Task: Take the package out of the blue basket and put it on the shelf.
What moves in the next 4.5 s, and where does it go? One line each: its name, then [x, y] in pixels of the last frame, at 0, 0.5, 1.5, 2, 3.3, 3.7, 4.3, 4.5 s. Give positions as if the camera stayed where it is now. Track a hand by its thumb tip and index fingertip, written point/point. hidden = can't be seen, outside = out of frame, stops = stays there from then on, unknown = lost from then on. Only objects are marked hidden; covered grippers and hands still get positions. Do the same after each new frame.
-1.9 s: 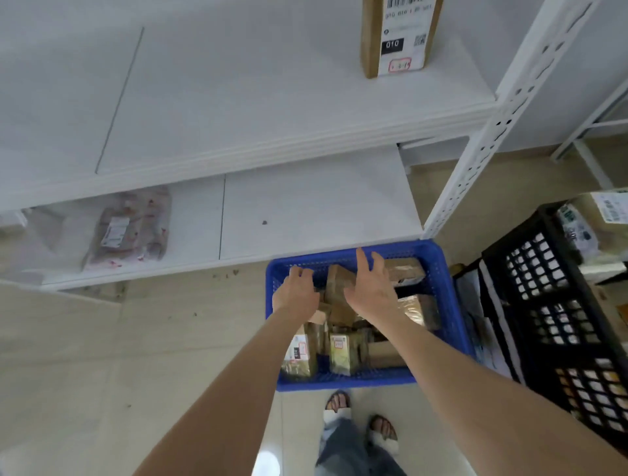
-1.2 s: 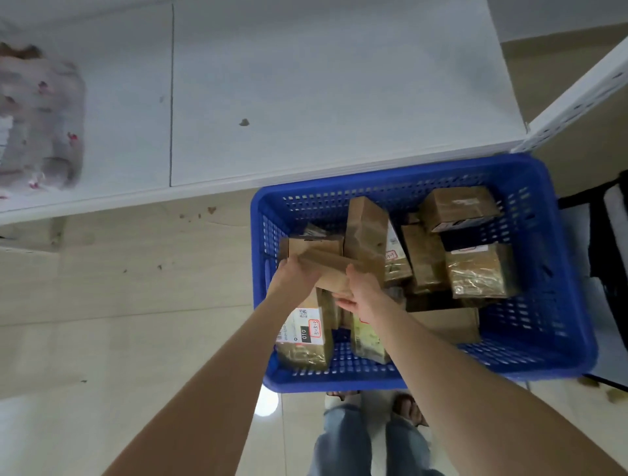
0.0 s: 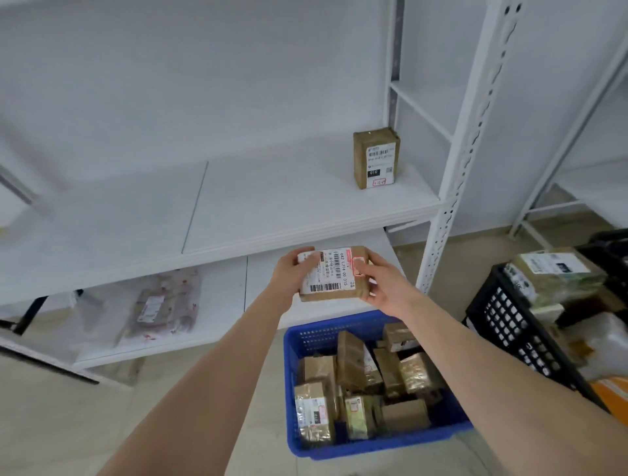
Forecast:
small cardboard box with white and red label: [333, 273] [326, 253] [331, 276] [319, 257] [287, 185] [325, 183] [330, 190] [335, 190]
left hand: [316, 255]/[312, 249] [307, 232]/[292, 233] [326, 249]/[328, 251] [303, 254]/[303, 247] [279, 196]/[281, 187] [314, 199]/[311, 183] [315, 192]/[312, 166] [315, 190]/[325, 173]
right hand: [352, 263]/[351, 253] [355, 247]/[352, 249] [350, 236]/[345, 240] [334, 254]/[334, 234] [300, 181]/[303, 170] [337, 187]/[339, 166] [343, 200]/[344, 189] [344, 207]/[355, 187]

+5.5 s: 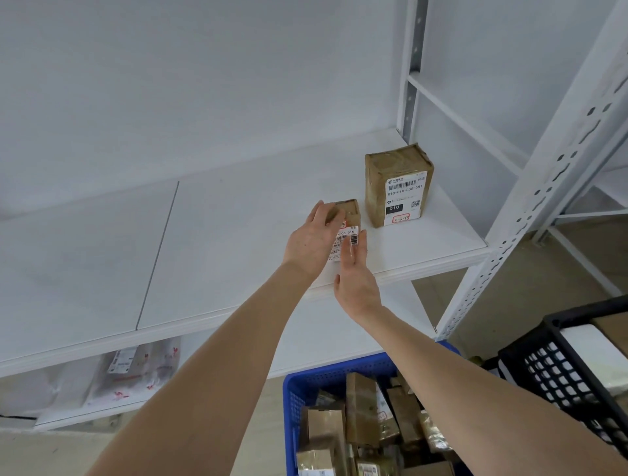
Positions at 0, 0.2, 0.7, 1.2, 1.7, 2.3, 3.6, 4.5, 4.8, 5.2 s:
small cardboard box with white and red label: [344, 229] [344, 220] [345, 203] [345, 201] [345, 200] [339, 202] stops
flat tall cardboard box: [361, 409] [361, 409] [361, 409] [361, 409] [361, 409] [361, 409] [375, 397] [342, 392] [316, 418] [295, 339]
left hand: [320, 242]/[338, 209] [317, 234]/[337, 199] [318, 216]/[337, 182] [324, 212]/[337, 176] [324, 211]/[334, 175] [317, 315]/[328, 286] [368, 394]/[362, 386] [329, 395]/[326, 387] [307, 399]/[318, 373] [281, 366]/[263, 347]
right hand: [342, 275]/[347, 236] [343, 265]/[346, 227] [341, 245]/[346, 209] [342, 243]/[346, 206] [343, 244]/[347, 207] [351, 318]/[344, 294] [370, 414]/[376, 396] [360, 416]/[360, 407] [334, 392]/[345, 367] [338, 373]/[336, 369]

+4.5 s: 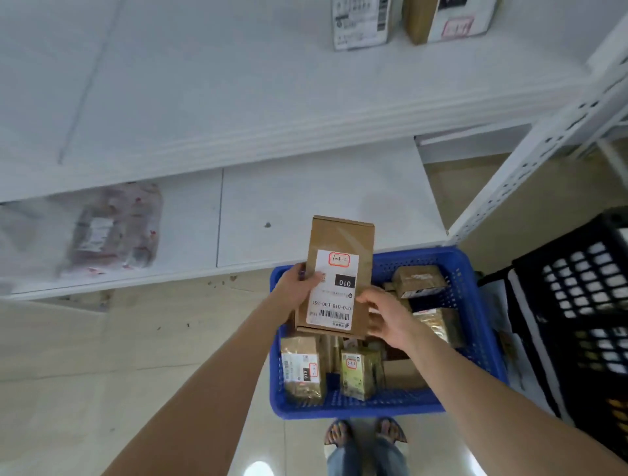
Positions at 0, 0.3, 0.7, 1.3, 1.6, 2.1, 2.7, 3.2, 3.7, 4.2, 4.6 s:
flat tall cardboard box: [336, 277] [299, 292] [273, 164] [222, 71] [116, 59] outside outside outside outside outside outside
left hand: [320, 276]/[317, 268] [290, 263]/[309, 237] [246, 183]/[225, 170] [127, 86]/[114, 9] outside outside outside outside outside outside outside
right hand: [354, 300]/[355, 293] [327, 255]/[345, 233] [339, 208]/[335, 217] [279, 150]/[295, 135] [160, 131]/[194, 102] outside outside outside outside outside outside

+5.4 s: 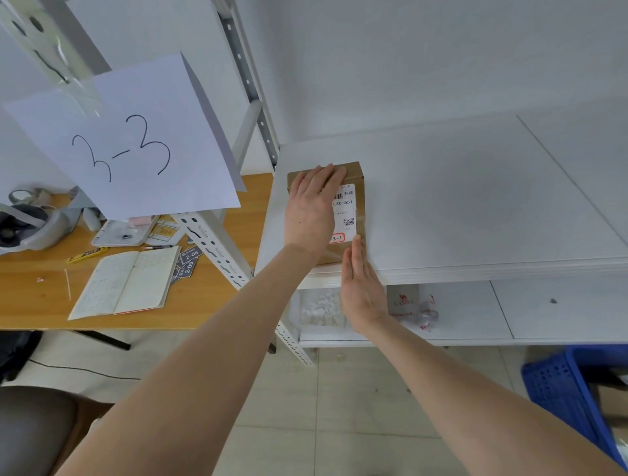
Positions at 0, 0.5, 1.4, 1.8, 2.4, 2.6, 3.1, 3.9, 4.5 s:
flat tall cardboard box: [330, 214] [328, 199] [329, 184] [329, 183] [329, 182] [333, 191] stops
left hand: [319, 195]/[335, 165] [319, 181]/[335, 155] [320, 166]/[332, 136] [318, 168]/[334, 134] [316, 175]/[332, 133] [319, 190]/[327, 161] [375, 243]/[381, 217] outside outside
right hand: [356, 283]/[352, 243] [343, 265]/[344, 229] [341, 242]/[342, 213] [345, 246]/[347, 215] [357, 244]/[353, 218] [358, 242]/[356, 215] [414, 252]/[412, 220] outside outside

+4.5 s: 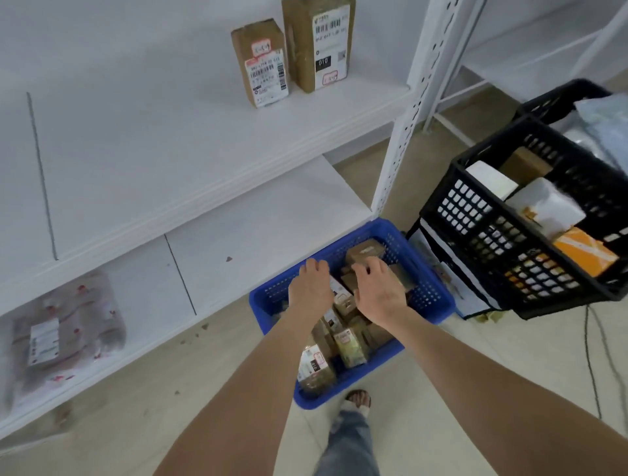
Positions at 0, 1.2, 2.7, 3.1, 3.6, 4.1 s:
shiny taped square cardboard box: [401, 279] [392, 288] [327, 196] [297, 133] outside hidden
left hand: [324, 286]/[323, 267] [384, 274]/[373, 279] [331, 192]/[319, 200] [290, 110]/[265, 129] unknown
right hand: [355, 288]/[355, 261] [383, 269]/[400, 271] [353, 186]/[346, 190] [320, 126]/[299, 133] outside unknown

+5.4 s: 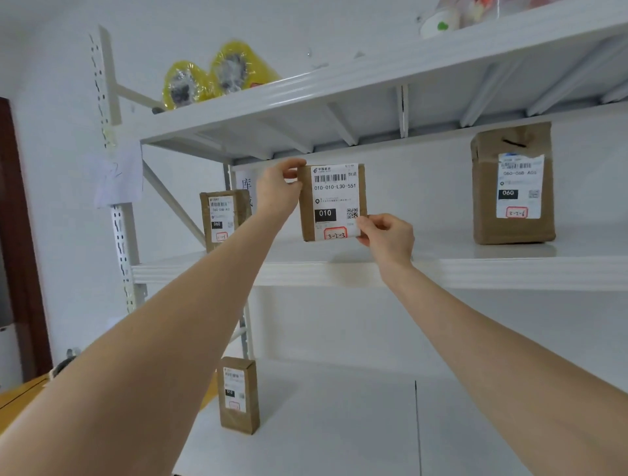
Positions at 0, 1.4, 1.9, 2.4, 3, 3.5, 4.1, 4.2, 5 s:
shiny taped square cardboard box: [333, 202] [295, 199] [307, 228] [309, 231] [309, 232] [313, 230] [319, 229] stops
left hand: [294, 183]/[302, 161] [268, 185]/[275, 172] [287, 211]/[291, 202] [297, 213]/[299, 197] [292, 217]/[306, 197] [295, 217]/[311, 199] [302, 215]/[317, 199] stops
right hand: [360, 219]/[362, 224] [320, 218]/[317, 216] [333, 245]/[330, 239] [333, 248]/[335, 241] [320, 242]/[320, 236] [324, 239]/[325, 236] [331, 238]/[331, 233] [334, 236]/[332, 232] [337, 238]/[334, 230]

